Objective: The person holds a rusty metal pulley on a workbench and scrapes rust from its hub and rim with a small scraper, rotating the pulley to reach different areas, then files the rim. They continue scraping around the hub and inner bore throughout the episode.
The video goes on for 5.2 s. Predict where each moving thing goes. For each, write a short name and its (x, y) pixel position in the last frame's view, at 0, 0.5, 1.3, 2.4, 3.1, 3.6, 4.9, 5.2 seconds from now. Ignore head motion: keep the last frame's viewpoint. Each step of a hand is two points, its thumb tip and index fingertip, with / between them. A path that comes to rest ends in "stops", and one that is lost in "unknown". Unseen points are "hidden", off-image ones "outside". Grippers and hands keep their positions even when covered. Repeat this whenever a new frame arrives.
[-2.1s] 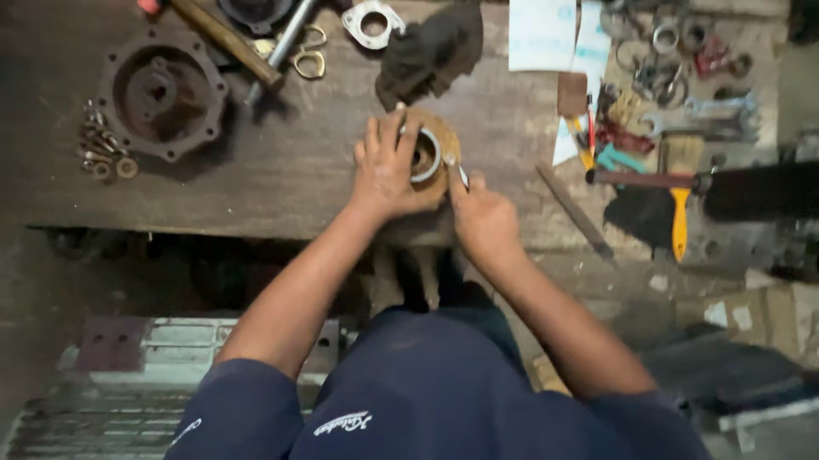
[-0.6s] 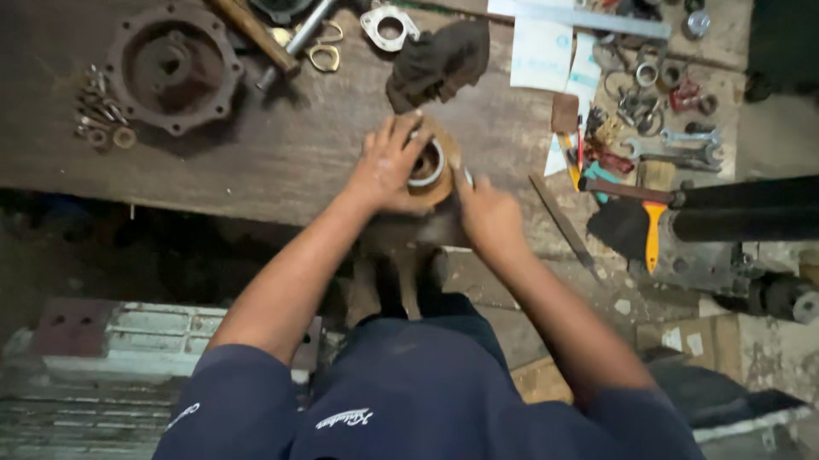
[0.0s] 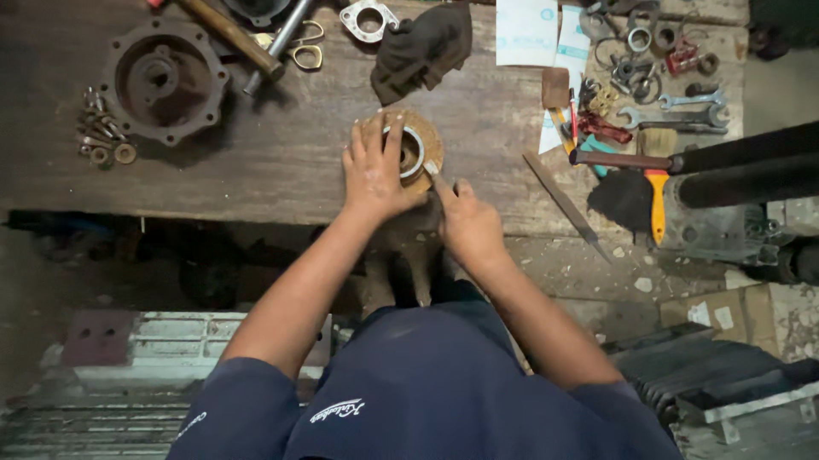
small metal scraper: (439, 180) (438, 157) (441, 152) (440, 156) (445, 174) (445, 169) (444, 157) (446, 155)
left hand: (427, 193)/(399, 114) (426, 173)/(391, 115) (432, 177)/(395, 114) (396, 212)/(419, 133) (431, 183)/(400, 118) (433, 172)/(400, 108) (410, 189)/(404, 110) (415, 182)/(404, 107)
right hand: (449, 212)/(437, 174) (442, 190)/(439, 173) (447, 180)/(434, 149) (448, 182)/(439, 166) (446, 197)/(442, 168) (454, 192)/(440, 154) (449, 172)/(436, 140) (451, 169)/(438, 143)

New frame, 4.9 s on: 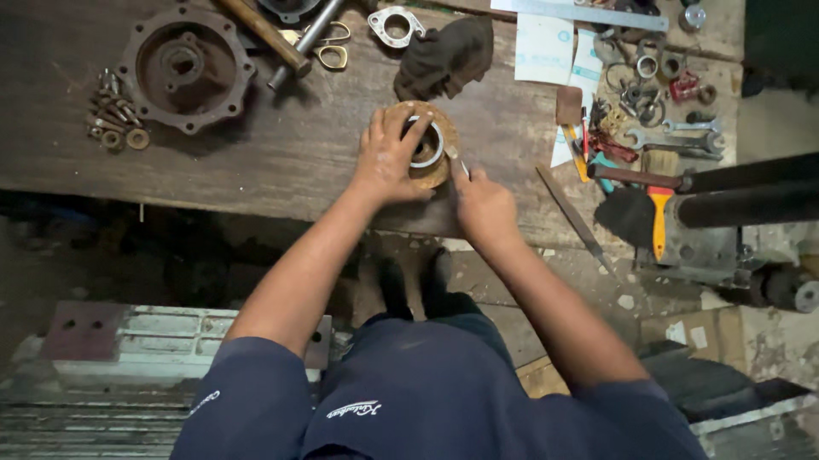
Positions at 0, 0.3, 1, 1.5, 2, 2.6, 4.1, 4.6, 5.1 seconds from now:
rusty metal pulley: (416, 146) (416, 145) (416, 148) (416, 139) (414, 138) (415, 135) (413, 121) (412, 116) (419, 121)
small metal scraper: (461, 165) (462, 163) (461, 169) (475, 197) (443, 175) (460, 153) (454, 136) (453, 135) (462, 127)
left hand: (425, 194)/(427, 117) (431, 188)/(428, 114) (426, 193)/(431, 117) (439, 190)/(420, 104) (439, 176)/(401, 103) (447, 170)/(401, 101) (447, 150)/(394, 89) (442, 133)/(388, 89) (443, 170)/(397, 93)
right hand: (464, 180)/(454, 148) (466, 178)/(455, 151) (467, 183)/(454, 153) (474, 215)/(479, 188) (450, 193)/(449, 168) (463, 162)/(455, 144) (462, 150)/(457, 133) (462, 149)/(453, 125) (465, 137)/(460, 116)

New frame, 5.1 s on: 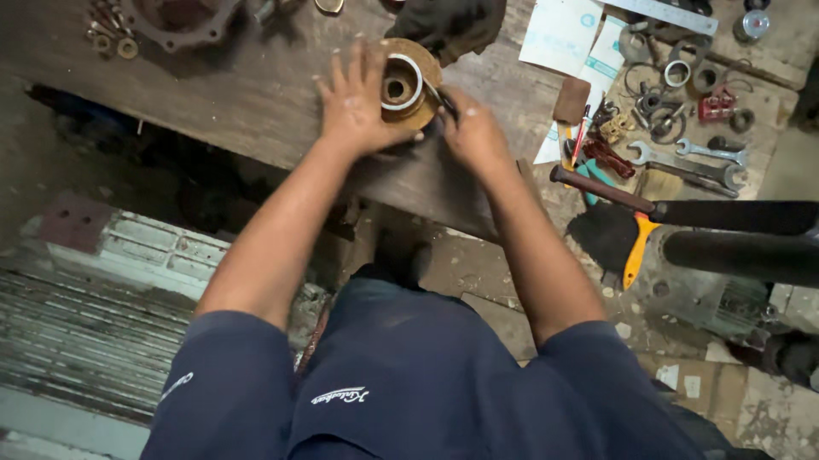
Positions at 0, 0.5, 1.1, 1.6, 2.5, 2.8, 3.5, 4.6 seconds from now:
small metal scraper: (442, 100) (442, 116) (442, 126) (440, 99) (437, 136) (438, 132) (424, 136) (445, 135)
left hand: (415, 142)/(377, 48) (408, 141)/(390, 47) (416, 131)/(393, 43) (427, 115)/(383, 35) (415, 144)/(383, 54) (420, 140)/(384, 55) (423, 135)/(381, 48) (417, 141)/(390, 53)
right hand: (442, 111)/(442, 87) (442, 122)/(443, 104) (441, 142)/(444, 127) (438, 110)/(444, 92) (437, 145)/(440, 124) (436, 143)/(440, 131) (423, 145)/(430, 125) (443, 143)/(449, 126)

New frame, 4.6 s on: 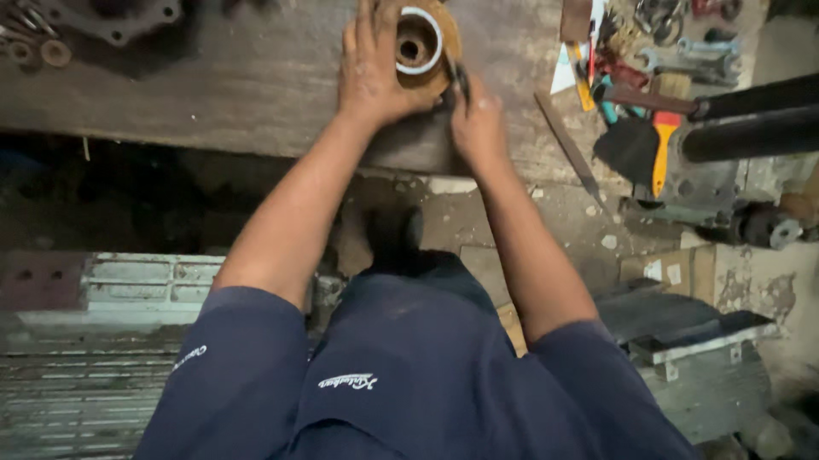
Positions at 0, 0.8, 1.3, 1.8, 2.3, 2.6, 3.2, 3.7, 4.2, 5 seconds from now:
small metal scraper: (459, 80) (461, 66) (465, 68) (465, 72) (461, 44) (465, 71) (463, 70) (454, 64) (465, 69) (463, 76)
left hand: (433, 94)/outside (439, 90)/outside (435, 89)/outside (435, 85)/outside (440, 93)/outside (433, 98)/outside (430, 91)/outside (446, 76)/outside (444, 85)/outside (446, 83)/outside
right hand: (460, 90)/(461, 71) (466, 80)/(461, 51) (474, 86)/(466, 56) (471, 89)/(460, 55) (464, 52)/(463, 26) (463, 73)/(462, 48) (469, 87)/(458, 55) (456, 78)/(456, 59) (467, 77)/(468, 51) (463, 80)/(463, 58)

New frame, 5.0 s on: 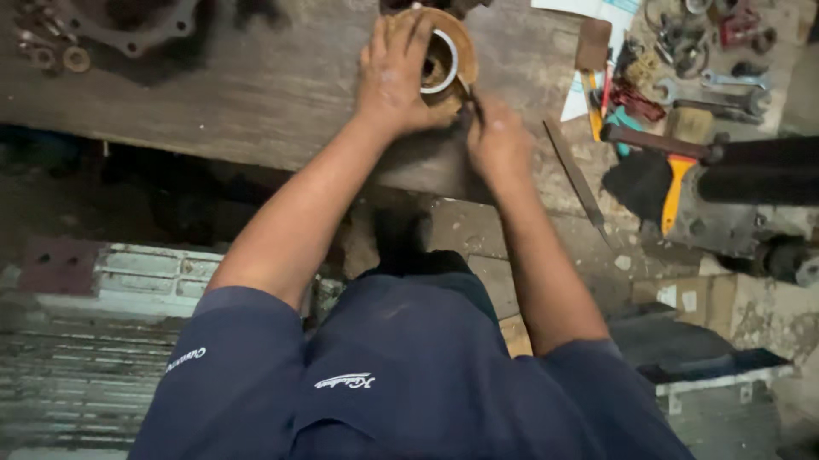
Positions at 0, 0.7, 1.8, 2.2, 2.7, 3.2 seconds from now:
small metal scraper: (472, 100) (489, 107) (468, 111) (472, 93) (473, 111) (473, 99)
left hand: (454, 107)/(426, 15) (453, 127)/(420, 24) (457, 105)/(430, 29) (451, 113)/(435, 39) (450, 120)/(438, 31) (456, 112)/(440, 24)
right hand: (472, 104)/(473, 81) (493, 123)/(503, 94) (466, 118)/(469, 88) (471, 113)/(476, 82) (479, 128)/(480, 92) (474, 109)/(479, 88)

